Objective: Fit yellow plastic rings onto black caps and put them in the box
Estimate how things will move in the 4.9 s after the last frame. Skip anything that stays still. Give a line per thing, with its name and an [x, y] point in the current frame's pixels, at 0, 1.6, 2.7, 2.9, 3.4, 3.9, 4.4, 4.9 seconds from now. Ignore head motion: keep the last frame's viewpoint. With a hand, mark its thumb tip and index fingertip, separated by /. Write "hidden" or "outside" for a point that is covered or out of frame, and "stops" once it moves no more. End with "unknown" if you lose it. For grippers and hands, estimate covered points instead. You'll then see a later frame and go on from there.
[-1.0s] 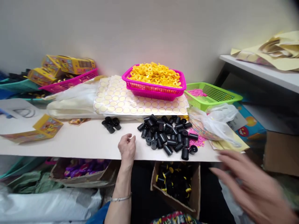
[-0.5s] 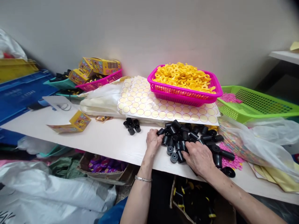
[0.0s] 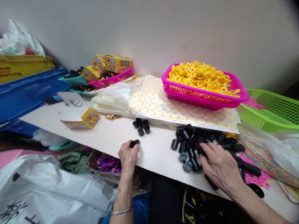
black plastic cap: [135, 143] [138, 122] hidden hidden hidden hidden hidden hidden
black plastic cap: hidden [142, 131] [144, 129] [144, 133] [149, 131] [146, 132] stops
black plastic cap: hidden hidden hidden hidden hidden hidden [177, 138] [154, 135]
black plastic cap: hidden hidden hidden hidden hidden [180, 130] [183, 130] [163, 132]
left hand: [137, 144]/[135, 142] [137, 119]/[140, 119] [147, 133]/[147, 127] [145, 133]/[143, 130] [149, 139]/[148, 130] [150, 134]/[148, 129] [175, 141]/[175, 139] [155, 139]/[155, 132]
right hand: [203, 155]/[198, 147] [174, 146]/[170, 147] [161, 130]/[157, 130] [162, 131]/[158, 129] [149, 135]/[150, 134] [179, 136]/[184, 128] [185, 134]/[183, 128] [165, 137]/[163, 133]

